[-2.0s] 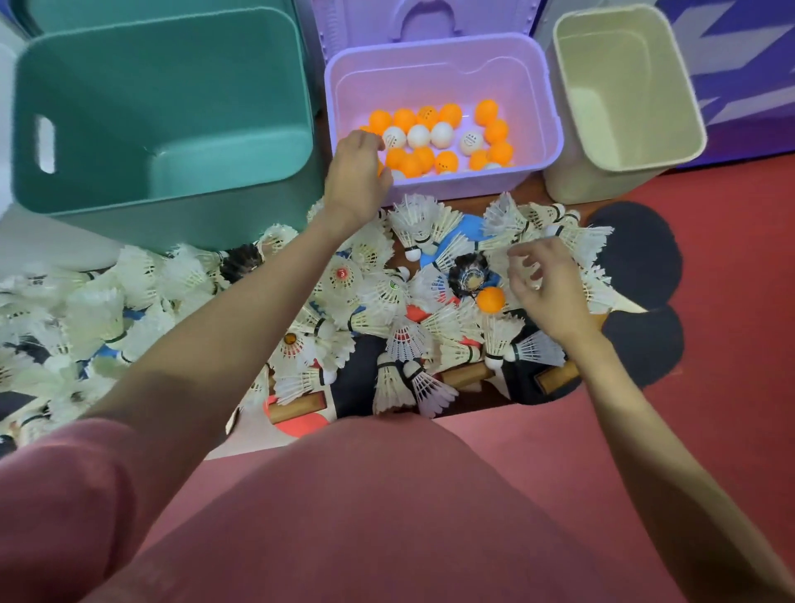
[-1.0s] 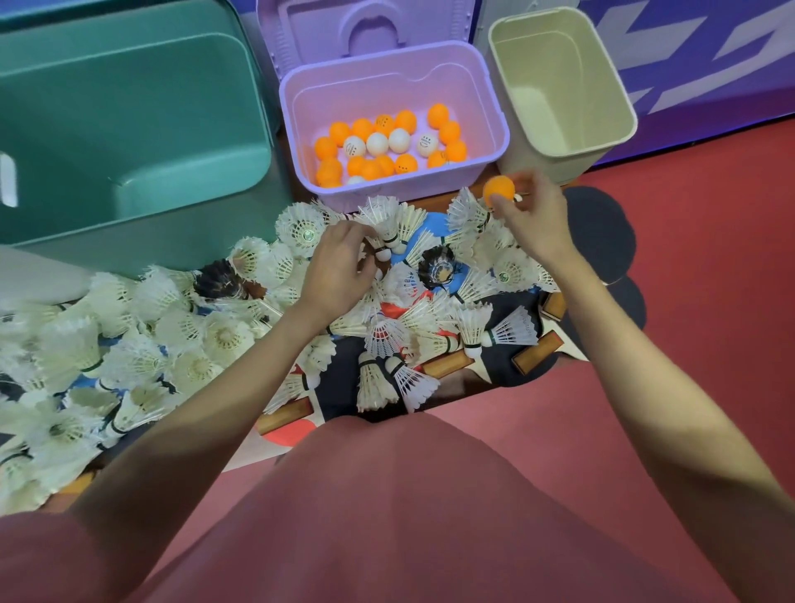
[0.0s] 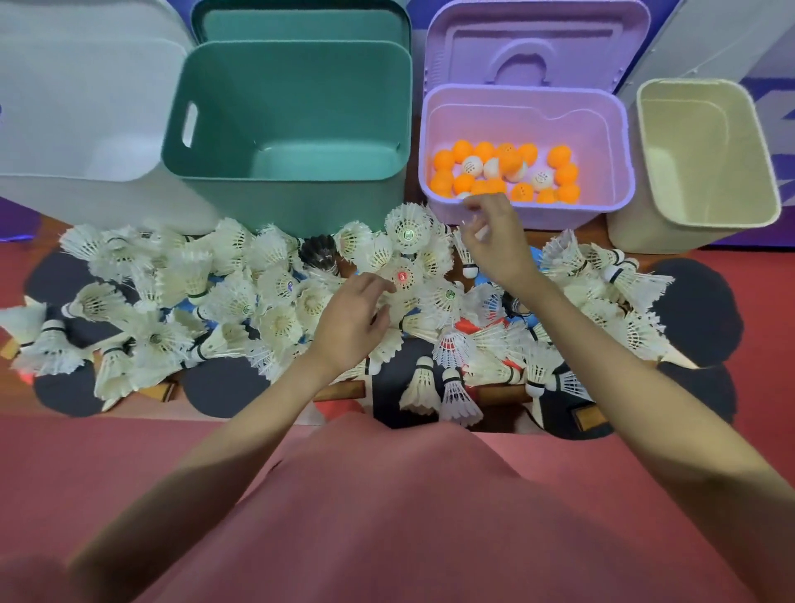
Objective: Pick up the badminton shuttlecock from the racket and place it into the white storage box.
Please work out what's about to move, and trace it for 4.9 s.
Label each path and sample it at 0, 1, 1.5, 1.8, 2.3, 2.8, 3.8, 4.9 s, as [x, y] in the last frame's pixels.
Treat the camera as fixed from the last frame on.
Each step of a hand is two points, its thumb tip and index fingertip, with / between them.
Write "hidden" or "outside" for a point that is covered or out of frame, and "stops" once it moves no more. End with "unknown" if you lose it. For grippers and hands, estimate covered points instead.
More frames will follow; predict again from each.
stack of white shuttlecocks: hidden hidden hidden hidden [236, 296] [217, 305] [210, 316] [287, 328]
left hand: [383, 307]/[391, 292] [256, 340]/[261, 322] [255, 343]/[263, 325] [272, 340]/[250, 281] [244, 315]/[230, 291] [226, 328]/[212, 298] [226, 341]/[203, 306] [298, 361]/[286, 294]
right hand: [468, 225]/[464, 205] [338, 333]/[325, 315] [330, 311]/[330, 298] [329, 281]/[316, 269] [344, 285]/[330, 271] [311, 298]/[314, 303] [279, 293]/[278, 283] [311, 315]/[313, 313]

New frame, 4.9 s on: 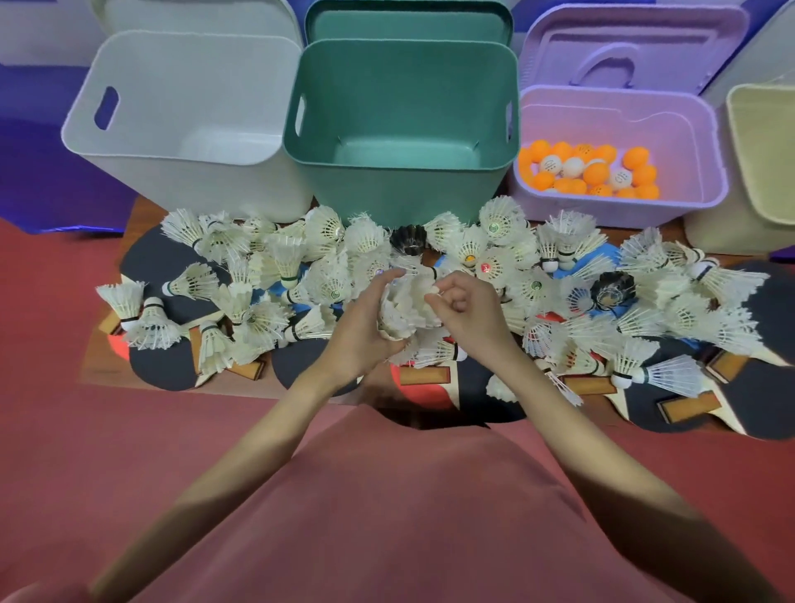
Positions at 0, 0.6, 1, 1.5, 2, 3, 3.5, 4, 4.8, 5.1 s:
stack of white shuttlecocks: [405, 307] [435, 319] [443, 314] [441, 324] [398, 325] [376, 286] [415, 285] [426, 291] [432, 289] [427, 277]
white shuttlecock: [501, 387] [501, 387] [501, 387] [501, 387] [501, 387] [501, 387] [501, 387] [509, 376] [481, 277] [468, 254]
left hand: [414, 339]/[407, 274] [454, 346]/[434, 311] [464, 342]/[448, 310] [458, 355]/[440, 321] [412, 364]/[405, 315] [383, 318]/[375, 292] [419, 320]/[415, 284] [424, 329]/[417, 301] [422, 341]/[425, 296] [427, 330]/[426, 296]
right hand: [428, 295]/[431, 294] [547, 289]/[546, 274] [560, 285]/[558, 289] [539, 298]/[539, 312] [413, 317]/[421, 307] [467, 261]/[477, 268] [448, 293]/[448, 285] [508, 397]/[509, 360] [483, 272]/[481, 269] [465, 268]/[468, 260]

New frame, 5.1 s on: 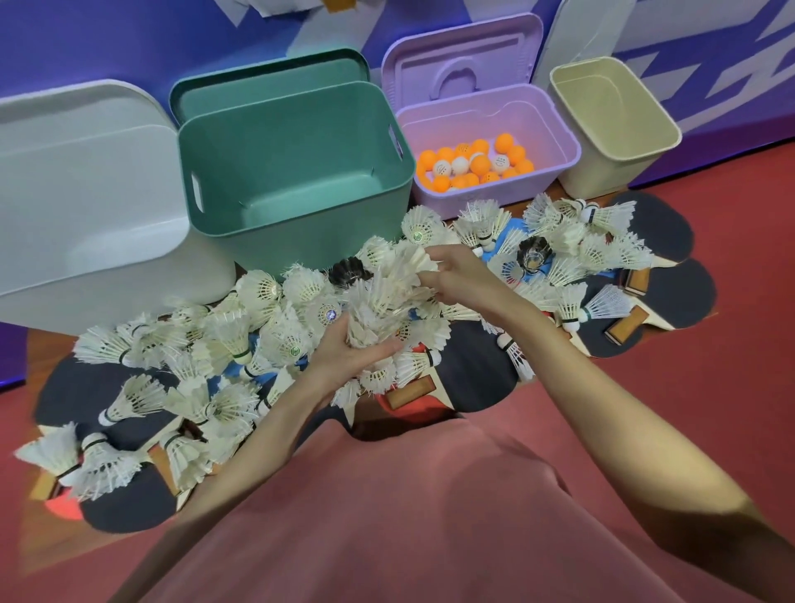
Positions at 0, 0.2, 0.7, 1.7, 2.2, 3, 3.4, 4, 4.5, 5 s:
stack of white shuttlecocks: [383, 298] [376, 295] [347, 281] [344, 277] [351, 260] [303, 279] [287, 288] [269, 292] [235, 288] [20, 193]
white shuttlecock: [410, 265] [391, 259] hidden hidden hidden hidden hidden hidden hidden hidden
white shuttlecock: hidden hidden [433, 328] [411, 214] [380, 225] hidden hidden hidden hidden hidden
white shuttlecock: hidden hidden hidden hidden hidden [426, 293] [386, 233] [328, 249] hidden hidden
left hand: [401, 346]/[387, 316] [402, 340]/[388, 316] [376, 332]/[363, 298] [357, 328]/[346, 300] [365, 319]/[351, 290] [315, 337]/[301, 309] [294, 347]/[283, 316] [274, 363]/[261, 336] [230, 341]/[183, 303] outside
right hand: [414, 278]/[413, 270] [386, 250]/[420, 272] [444, 319]/[452, 329] [443, 220]/[439, 220] [416, 226]/[402, 220] [448, 289]/[452, 299] [411, 236]/[400, 252] [346, 245]/[339, 234] [290, 266]/[296, 261] [128, 209]/[123, 172]

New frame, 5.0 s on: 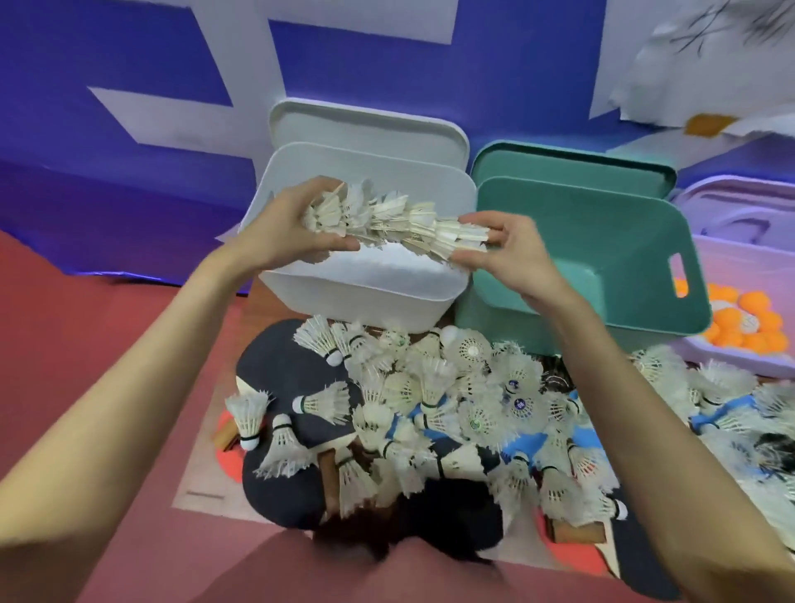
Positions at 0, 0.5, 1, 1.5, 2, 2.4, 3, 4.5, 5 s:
stack of white shuttlecocks: [395, 221] [359, 248] [360, 288] [369, 287] hidden hidden hidden hidden hidden
stack of white shuttlecocks: hidden hidden hidden hidden hidden hidden hidden [249, 434] [303, 430]
left hand: [363, 244]/[355, 197] [350, 257]/[340, 237] [346, 289]/[345, 274] [349, 261]/[352, 259] [347, 350]/[363, 345] [356, 409]/[364, 404] [361, 430]/[365, 432] [287, 458]/[253, 426] [320, 463]/[296, 426]
right hand: [453, 261]/[459, 224] [419, 257]/[426, 249] [426, 297]/[426, 293] [400, 271]/[404, 258] [448, 376]/[436, 357] [413, 404]/[417, 377] [456, 408]/[452, 400] [365, 507]/[360, 459] [418, 394]/[413, 400]

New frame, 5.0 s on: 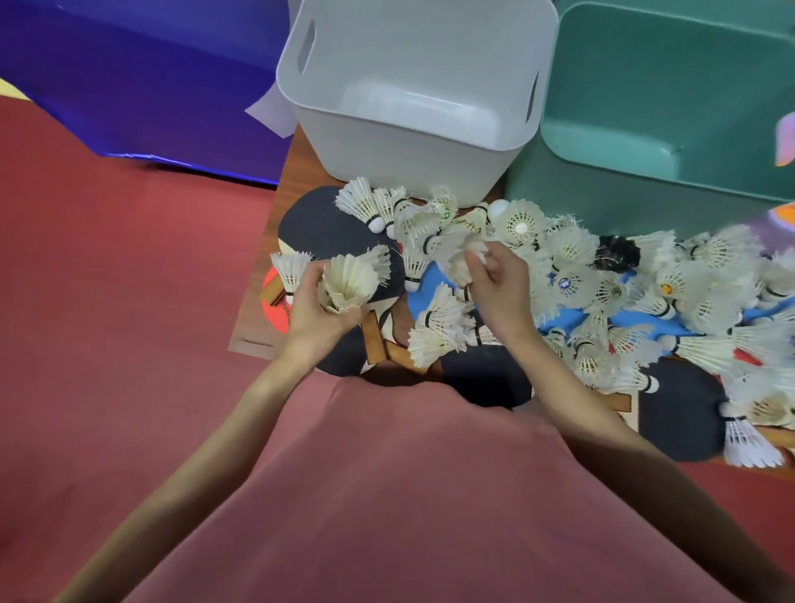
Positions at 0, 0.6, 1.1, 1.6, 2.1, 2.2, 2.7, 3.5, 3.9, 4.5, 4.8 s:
stack of white shuttlecocks: [352, 280] [469, 285] [504, 302] [557, 314] [563, 317] [564, 321] [605, 339] [607, 296] [619, 310] [674, 314] [679, 320]
white shuttlecock: [701, 351] [701, 351] [701, 351] [701, 351] [701, 351] [701, 351] [701, 351] [704, 347] [726, 303] hidden hidden
left hand: [369, 311]/[345, 276] [475, 320]/[477, 264] [500, 339]/[501, 288] [563, 355]/[554, 305] [574, 361]/[555, 310] [567, 362]/[559, 312] [592, 372]/[597, 326] [589, 335]/[609, 287] [606, 345]/[618, 300] [634, 352]/[661, 305] [644, 358]/[670, 308]
right hand: [470, 251]/[464, 259] [494, 287]/[506, 267] [616, 378]/[630, 362] [635, 396]/[649, 369] [663, 379]/[666, 386] [696, 379]/[689, 390] [657, 338]/[651, 332] [727, 354]/[739, 340] [759, 325]/[777, 312] [793, 383]/outside [765, 404]/[773, 419]

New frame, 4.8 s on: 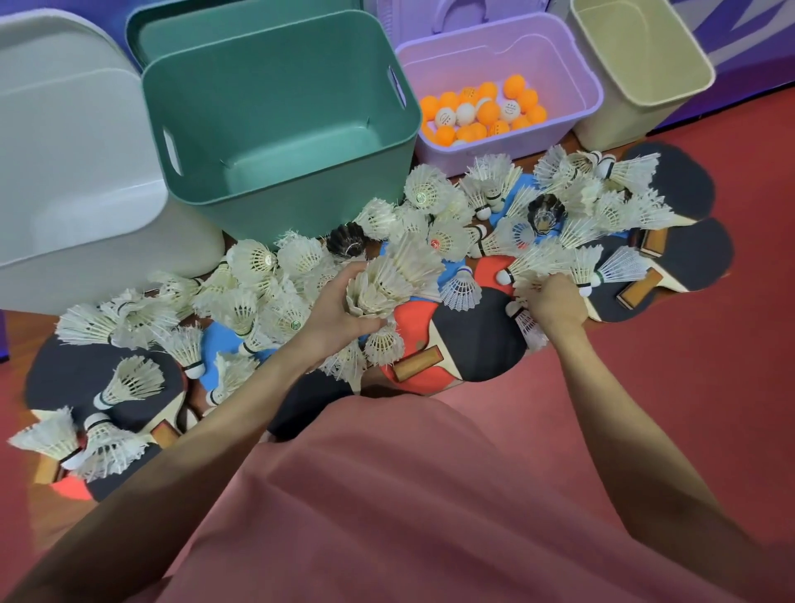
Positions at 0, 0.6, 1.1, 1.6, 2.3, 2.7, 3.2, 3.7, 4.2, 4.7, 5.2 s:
stack of white shuttlecocks: [391, 277] [387, 276] [403, 251] [412, 227] [380, 229] [382, 236] [400, 225] [394, 233] [360, 260] [328, 297] [231, 304]
black shuttlecock: [545, 213] [545, 213] [545, 213] [545, 213] [545, 213] [545, 213] [542, 207] [555, 184] [449, 203] [389, 236] [288, 224]
white shuttlecock: [532, 288] [466, 214] [436, 218] hidden hidden hidden hidden hidden hidden hidden hidden
white shuttlecock: hidden hidden hidden [579, 185] [488, 148] [418, 189] hidden hidden hidden hidden hidden
left hand: [385, 325]/[379, 272] [377, 325]/[372, 275] [399, 316]/[387, 258] [413, 292]/[382, 238] [370, 298]/[357, 248] [375, 309]/[362, 256] [397, 294]/[383, 242] [378, 305]/[370, 256] [348, 324]/[333, 272] [327, 365]/[312, 311] [248, 383]/[221, 330]
right hand: [528, 289]/[544, 295] [487, 218]/[481, 228] [439, 212]/[445, 213] [569, 218]/[592, 193] [510, 166]/[501, 160] [429, 205]/[415, 203] [535, 234]/[536, 219] [550, 191]/[541, 219] [473, 217]/[447, 207] [399, 257]/[375, 256] [309, 213]/[290, 212]

